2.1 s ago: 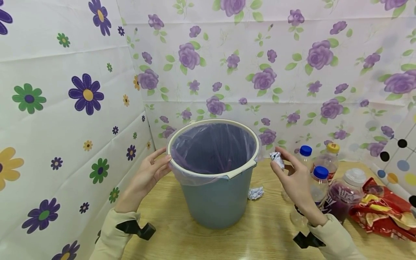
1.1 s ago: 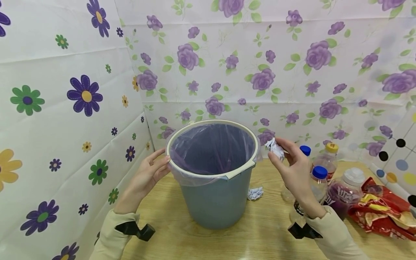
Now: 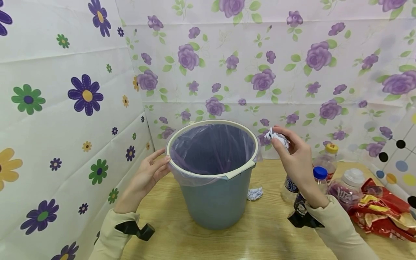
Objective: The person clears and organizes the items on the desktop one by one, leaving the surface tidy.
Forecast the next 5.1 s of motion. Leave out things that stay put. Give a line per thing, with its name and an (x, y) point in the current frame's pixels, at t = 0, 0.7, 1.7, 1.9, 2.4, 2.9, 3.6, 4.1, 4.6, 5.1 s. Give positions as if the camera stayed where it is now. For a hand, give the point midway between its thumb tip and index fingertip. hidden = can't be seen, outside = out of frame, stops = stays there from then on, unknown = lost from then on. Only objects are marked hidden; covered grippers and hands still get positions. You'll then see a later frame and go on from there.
crumpled white paper ball: (278, 138) (270, 137) (257, 134) (254, 134) (241, 152) hidden hidden hidden hidden hidden
right hand: (269, 134) (260, 133) (246, 132) (243, 133) (237, 132) (251, 131) (259, 143) (258, 150) (254, 157) (252, 169)

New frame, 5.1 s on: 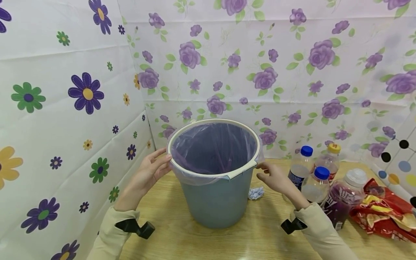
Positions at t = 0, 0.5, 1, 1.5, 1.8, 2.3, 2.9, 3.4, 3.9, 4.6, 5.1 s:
crumpled white paper ball: (257, 193) (257, 193) (257, 193) (254, 195) (256, 198) (264, 205) (262, 191) (265, 183) (266, 175) (269, 169) (271, 166)
right hand: (253, 169) (251, 178) (251, 185) (249, 194) (249, 198) (255, 202) (254, 190) (256, 182) (259, 170) (261, 164) (263, 161)

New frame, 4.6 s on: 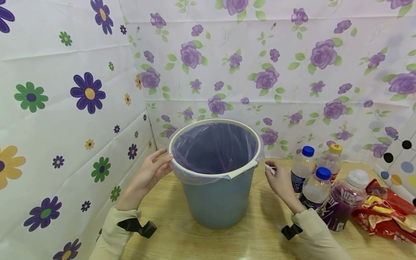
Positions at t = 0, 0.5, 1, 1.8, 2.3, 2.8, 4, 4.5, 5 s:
crumpled white paper ball: (270, 169) (272, 166) (275, 161) (278, 157) (280, 151) (282, 146) (268, 132) (255, 134) hidden
right hand: (262, 164) (264, 161) (267, 156) (269, 151) (272, 145) (275, 140) (268, 130) (255, 132) (244, 134)

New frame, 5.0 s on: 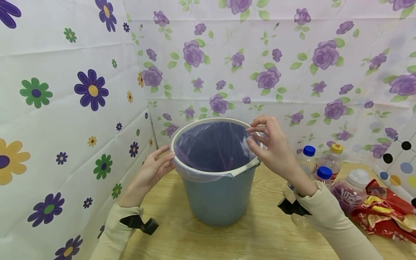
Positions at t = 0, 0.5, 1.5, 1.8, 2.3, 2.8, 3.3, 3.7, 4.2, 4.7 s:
Pepsi bottle with blue cap: (313, 198) (313, 198) (313, 198) (313, 198) (313, 198) (313, 198) (313, 195) (310, 195) (310, 194) (307, 188)
right hand: (247, 133) (266, 136) (300, 147) (302, 152) (307, 163) (308, 171) (308, 178) (305, 184) (304, 184) (304, 177)

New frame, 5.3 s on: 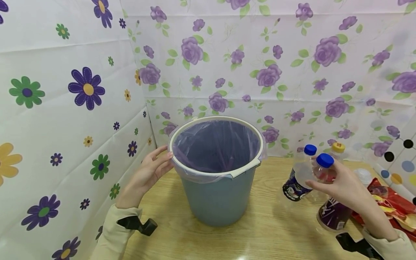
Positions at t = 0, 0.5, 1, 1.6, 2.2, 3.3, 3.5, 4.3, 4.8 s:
Pepsi bottle with blue cap: (302, 182) (302, 176) (304, 170) (306, 165) (313, 155) (323, 137) (324, 136) (327, 121) (317, 116)
right hand: (304, 173) (307, 165) (310, 158) (315, 154) (321, 146) (338, 130) (341, 128) (344, 113) (334, 109)

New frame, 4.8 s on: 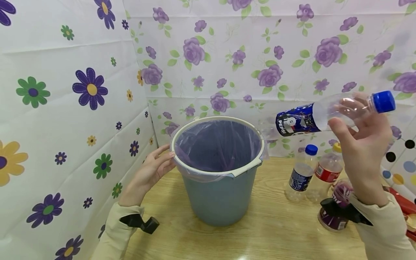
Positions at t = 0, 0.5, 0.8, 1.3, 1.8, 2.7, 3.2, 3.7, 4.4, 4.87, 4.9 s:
Pepsi bottle with blue cap: (318, 116) (289, 123) (275, 131) (211, 170) stops
clear bottle with blue cap and blue-white label: (302, 175) (302, 175) (302, 175) (302, 175) (302, 175) (302, 175) (303, 174) (301, 174) (299, 171) (298, 166) (298, 166)
right hand: (334, 109) (307, 112) (300, 112) (305, 117) (312, 127) (307, 142) (301, 151) (296, 159) (295, 156) (296, 153) (297, 153)

